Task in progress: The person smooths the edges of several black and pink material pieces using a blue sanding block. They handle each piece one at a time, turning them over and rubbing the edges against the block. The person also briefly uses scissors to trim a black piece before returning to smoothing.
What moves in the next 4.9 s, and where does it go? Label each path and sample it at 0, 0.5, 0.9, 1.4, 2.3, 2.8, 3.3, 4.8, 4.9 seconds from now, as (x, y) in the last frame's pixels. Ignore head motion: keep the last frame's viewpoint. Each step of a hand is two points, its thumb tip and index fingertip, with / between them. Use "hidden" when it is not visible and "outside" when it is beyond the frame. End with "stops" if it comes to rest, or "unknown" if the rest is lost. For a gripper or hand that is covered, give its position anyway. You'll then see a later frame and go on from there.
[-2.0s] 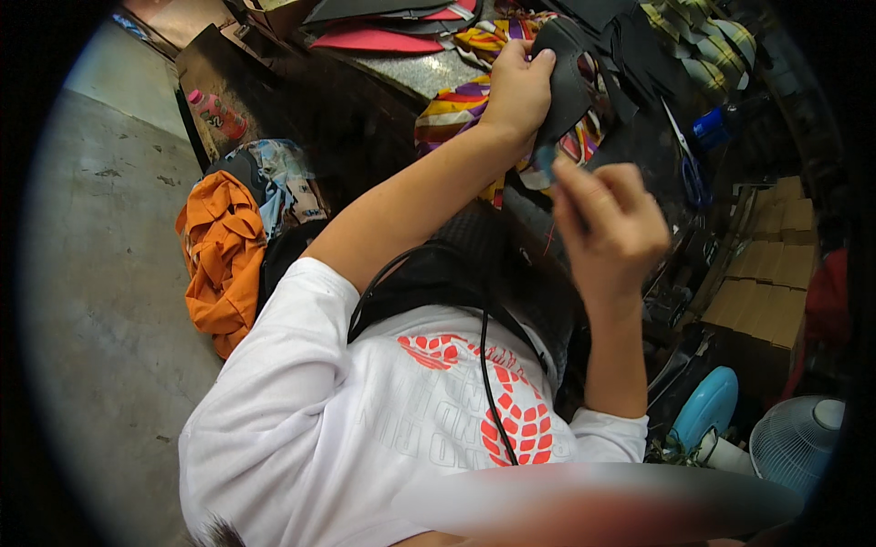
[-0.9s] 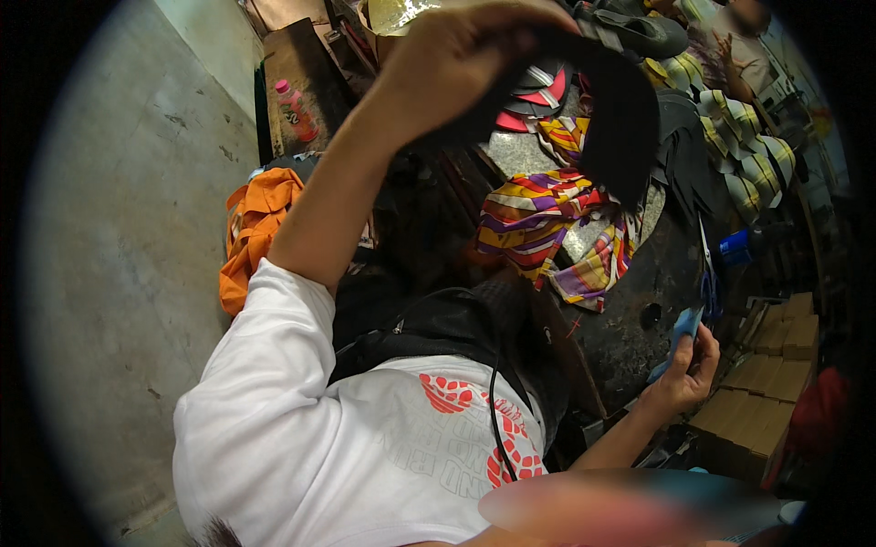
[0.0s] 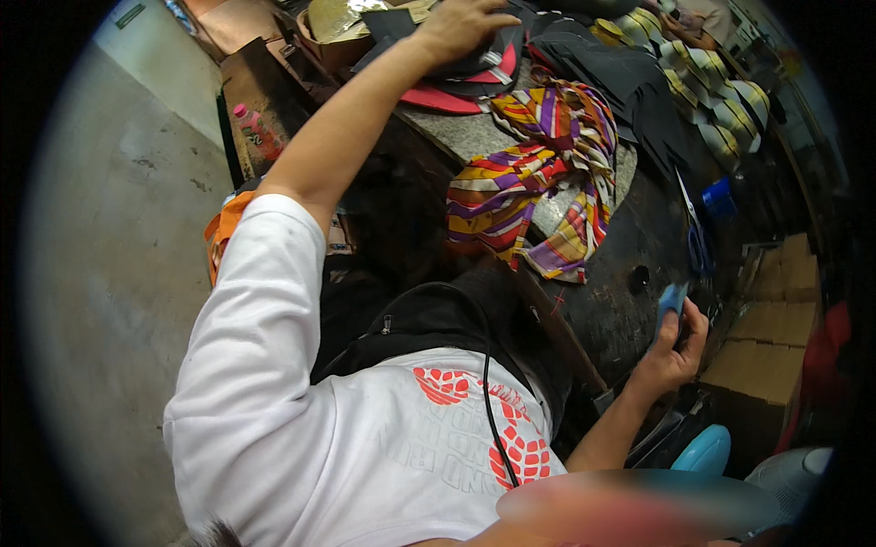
blue sanding block: (669, 309) (646, 313) (639, 303) (643, 302) (625, 273) (649, 274) (681, 323) (713, 206) (710, 205)
black and pink U-shaped piece: (431, 52) (473, 61) stops
black and pink U-shaped piece: (602, 64) (602, 64) (612, 62) (622, 105) (575, 180) (582, 197) (542, 192) (647, 154) (646, 155)
left hand: (495, 28)/(502, 16) (529, 17)/(524, 1) (630, 92)/(625, 58) (618, 96)/(622, 86) (583, 221)/(586, 207) (584, 234)/(590, 214) (544, 187)/(529, 128) (676, 127)/(671, 138) (679, 130)/(672, 142)
right hand: (670, 312)/(680, 302) (640, 311)/(657, 302) (638, 303)/(650, 293) (642, 300)/(657, 290) (614, 279)/(623, 260) (640, 270)/(654, 255) (663, 297)/(666, 285) (713, 202)/(722, 186) (702, 204)/(714, 188)

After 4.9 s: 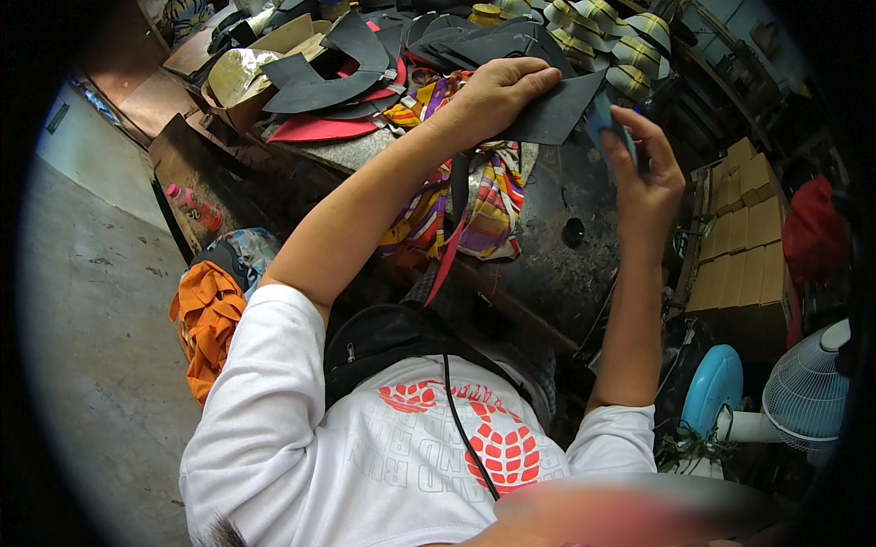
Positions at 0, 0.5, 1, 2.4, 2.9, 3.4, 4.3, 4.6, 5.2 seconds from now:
blue sanding block: (612, 133) (598, 169) (587, 188) (557, 176) (510, 217) (542, 220) (581, 231) (501, 204) (520, 197)
black and pink U-shaped piece: (537, 112) (537, 129) (537, 147) (564, 230) (527, 260) (502, 241) (454, 165) (497, 146) (492, 147)
left hand: (557, 76)/(559, 91) (557, 93)/(556, 101) (553, 117)/(551, 121) (517, 168)/(525, 178) (532, 140)/(544, 140) (530, 117)/(536, 112) (429, 137)/(443, 143) (465, 149)/(481, 159) (474, 131)/(490, 137)
right hand: (603, 136)/(610, 115) (592, 172)/(599, 148) (586, 187)/(590, 168) (547, 230)/(576, 213) (523, 244)/(521, 212) (548, 230)/(549, 210) (578, 216)/(584, 193) (503, 209)/(505, 188) (514, 206)/(516, 184)

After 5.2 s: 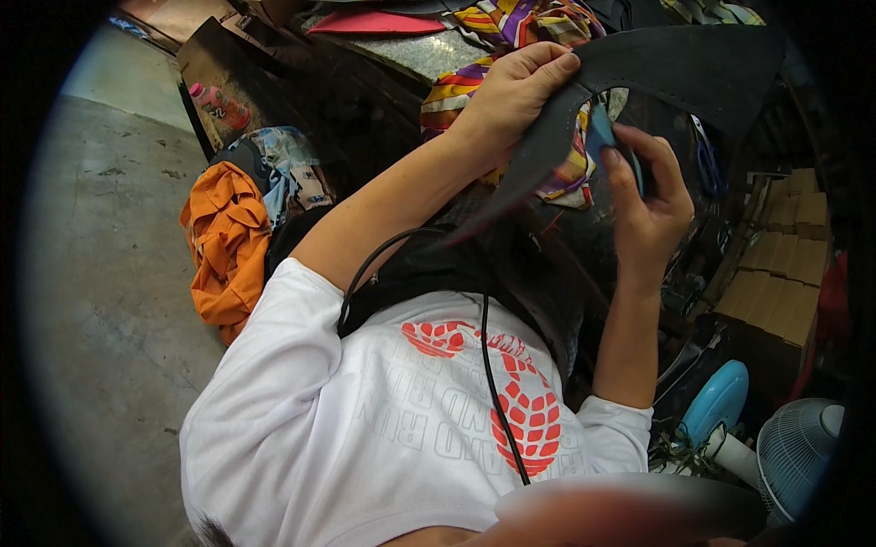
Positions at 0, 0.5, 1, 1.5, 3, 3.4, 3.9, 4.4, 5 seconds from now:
blue sanding block: (612, 145) (586, 178) (594, 178) (612, 175) (588, 214) (589, 226) (618, 129) stops
black and pink U-shaped piece: (589, 79) (573, 84) (561, 77) (553, 80) (557, 84) (548, 60) (542, 35) (557, 61) (520, 66)
blue-handled scissors: (705, 150) (705, 150) (705, 150) (705, 150) (705, 150) (705, 150) (705, 150) (704, 143) (663, 184)
left hand: (572, 55)/(587, 67) (575, 32)/(584, 38) (563, 20)/(564, 25) (560, 5)/(556, 10) (562, 16)/(563, 27) (532, 5)/(535, 15) (507, 30)/(519, 28) (526, 66)/(537, 58) (511, 81)/(528, 71)
right hand: (603, 153)/(610, 129) (594, 176)/(592, 148) (601, 181)/(597, 153) (615, 184)/(609, 158) (606, 221)/(601, 188) (605, 228)/(597, 195) (629, 125)/(630, 92) (709, 169)/(720, 154) (653, 223)/(648, 195)

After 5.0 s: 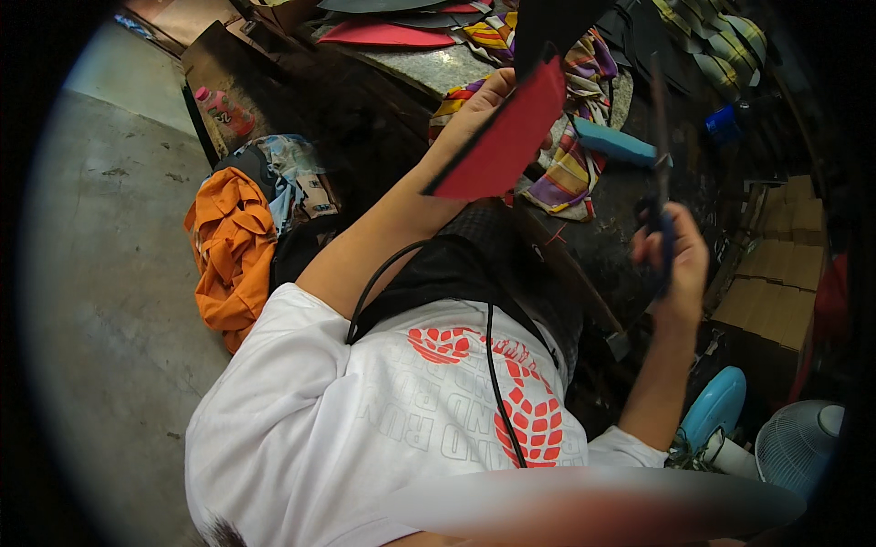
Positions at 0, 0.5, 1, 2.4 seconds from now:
black and pink U-shaped piece: (527, 82) (501, 84) (510, 90) (541, 125)
blue-handled scissors: (662, 198) (579, 237) (585, 241) (694, 212)
left hand: (518, 97)/(534, 87) (533, 107)/(553, 115) (539, 111)/(560, 123) (500, 79)/(499, 63)
right hand: (651, 234)/(647, 206) (548, 258)/(570, 245) (557, 260)/(576, 248) (692, 218)/(700, 223)

